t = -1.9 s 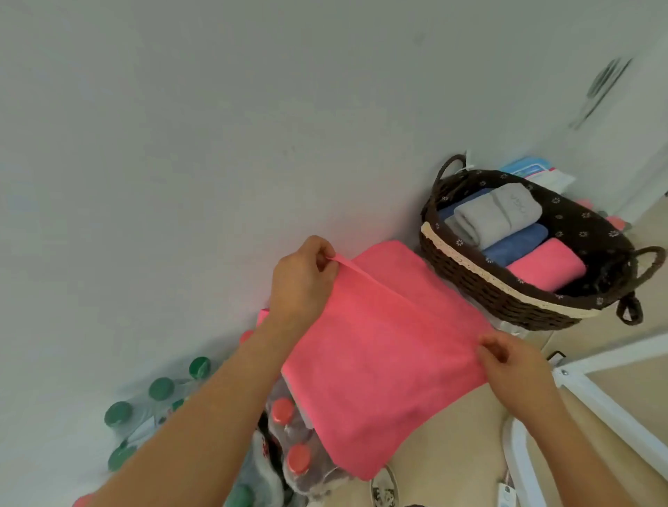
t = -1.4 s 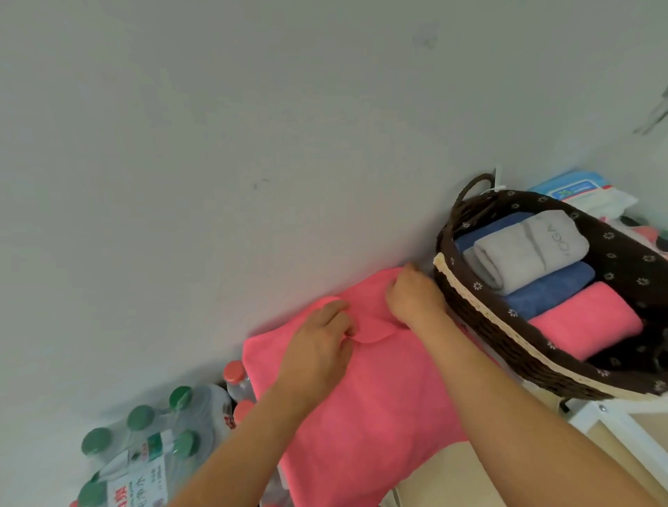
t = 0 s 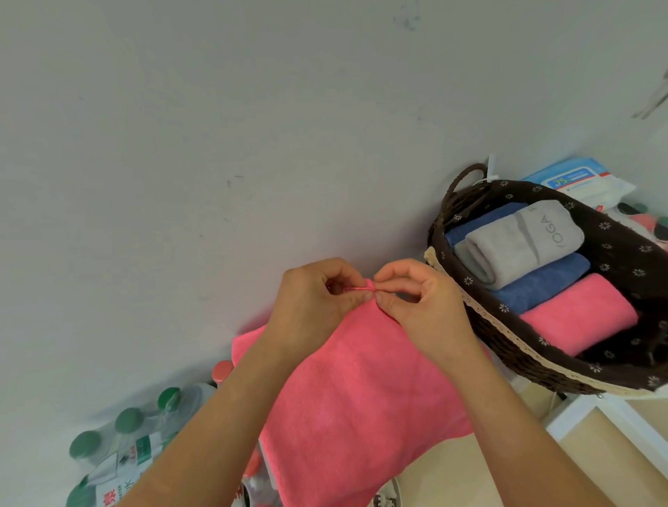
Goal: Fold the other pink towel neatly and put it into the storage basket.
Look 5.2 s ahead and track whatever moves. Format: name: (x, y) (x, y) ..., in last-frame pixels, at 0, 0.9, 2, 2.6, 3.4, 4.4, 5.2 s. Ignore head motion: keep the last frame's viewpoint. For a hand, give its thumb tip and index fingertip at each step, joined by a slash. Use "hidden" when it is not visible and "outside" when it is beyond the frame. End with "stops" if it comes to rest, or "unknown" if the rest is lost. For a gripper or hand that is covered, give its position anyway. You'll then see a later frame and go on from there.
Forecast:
pink towel: (355, 392) (350, 395) (306, 428) hidden (150, 412) (320, 445) (324, 432)
left hand: (371, 295)/(368, 289) (358, 283)/(347, 275) (167, 291)/(160, 283) unknown
right hand: (373, 296)/(374, 281) (373, 317)/(383, 303) (402, 392)/(426, 383) unknown

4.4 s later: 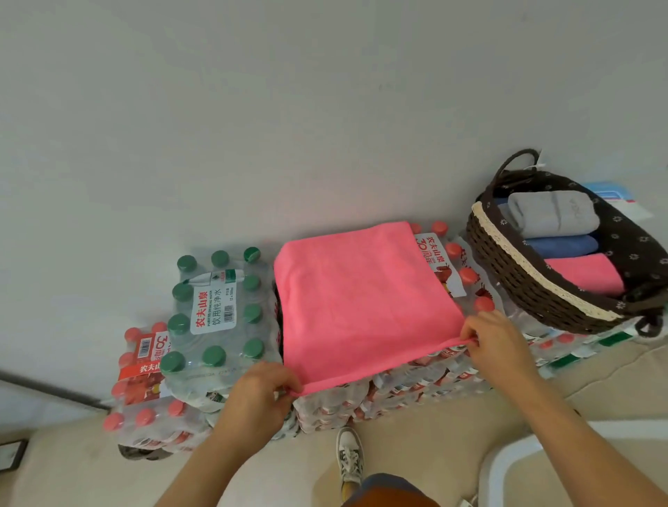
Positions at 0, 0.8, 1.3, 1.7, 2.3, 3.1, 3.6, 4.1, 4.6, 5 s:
pink towel: (363, 303) (365, 302) (364, 301) (362, 273) (371, 295) (370, 300) (370, 297) (385, 302) (366, 292) (334, 292)
left hand: (291, 408)/(301, 399) (275, 255)/(282, 248) (291, 253)/(289, 244) (276, 209)/(275, 209) (293, 327)/(289, 329) (312, 355)/(315, 332) (312, 342)/(311, 333) (277, 251)/(282, 249) (295, 287)/(302, 274) (254, 286)/(255, 271)
right hand: (475, 349)/(466, 348) (413, 235)/(410, 229) (401, 233)/(401, 231) (417, 195)/(416, 192) (465, 310)/(461, 303) (432, 331)/(424, 305) (445, 319)/(437, 311) (462, 241)/(458, 234) (367, 287)/(364, 268) (297, 315)/(306, 288)

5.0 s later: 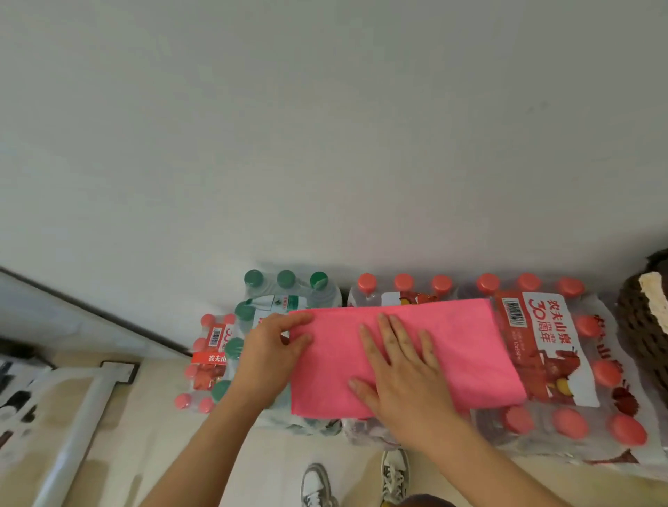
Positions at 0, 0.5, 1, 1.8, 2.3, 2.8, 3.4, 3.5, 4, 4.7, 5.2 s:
pink towel: (402, 355) (313, 351) (304, 350) (288, 346) (304, 351) (327, 346) (325, 350) (325, 350) (327, 356) (341, 342) (421, 240)
left hand: (310, 332)/(314, 311) (230, 329)/(228, 328) (208, 335)/(230, 328) (208, 348)/(214, 348) (325, 312)/(322, 305) (348, 307)/(370, 295) (365, 306)/(371, 308) (367, 306)/(370, 308) (368, 310)/(373, 310) (362, 306)/(372, 296) (382, 255)/(389, 244)
right hand: (352, 375)/(370, 335) (199, 393)/(232, 372) (191, 430)/(220, 406) (205, 401)/(220, 378) (328, 350)/(329, 361) (370, 347)/(375, 348) (372, 380)/(373, 367) (374, 378)/(375, 365) (369, 336)/(386, 332) (381, 349)/(388, 353) (463, 259)/(448, 240)

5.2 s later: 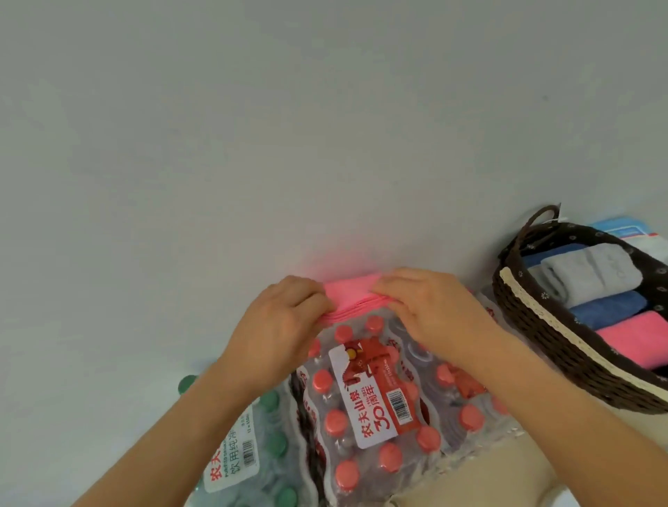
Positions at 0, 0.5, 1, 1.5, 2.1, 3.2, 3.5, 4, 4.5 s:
pink towel: (353, 296) (371, 401) (373, 424) (384, 413) (375, 406) (377, 413) (375, 413) (369, 422) (380, 439)
left hand: (325, 319)/(328, 307) (366, 447)/(362, 453) (367, 492)/(368, 470) (354, 403)/(346, 407) (345, 377)/(331, 383) (371, 458)/(368, 438) (361, 463)/(380, 427) (348, 420)/(334, 402) (355, 465)/(362, 429)
right hand: (390, 301)/(373, 289) (427, 448)/(406, 421) (416, 481)/(386, 434) (404, 402)/(397, 390) (392, 380)/(384, 363) (400, 395)/(413, 379) (399, 398)/(404, 357) (403, 415)/(387, 393) (412, 437)/(407, 412)

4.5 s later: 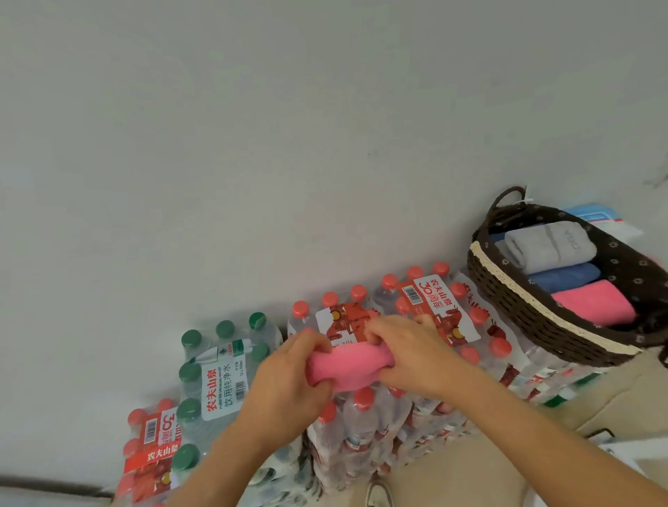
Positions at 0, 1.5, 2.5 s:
pink towel: (350, 366) (596, 280) (593, 282)
left hand: (326, 383)/(333, 353) (575, 277)/(572, 269) (590, 277)/(565, 239)
right hand: (379, 369)/(374, 347) (606, 268)/(602, 264) (588, 286)/(562, 236)

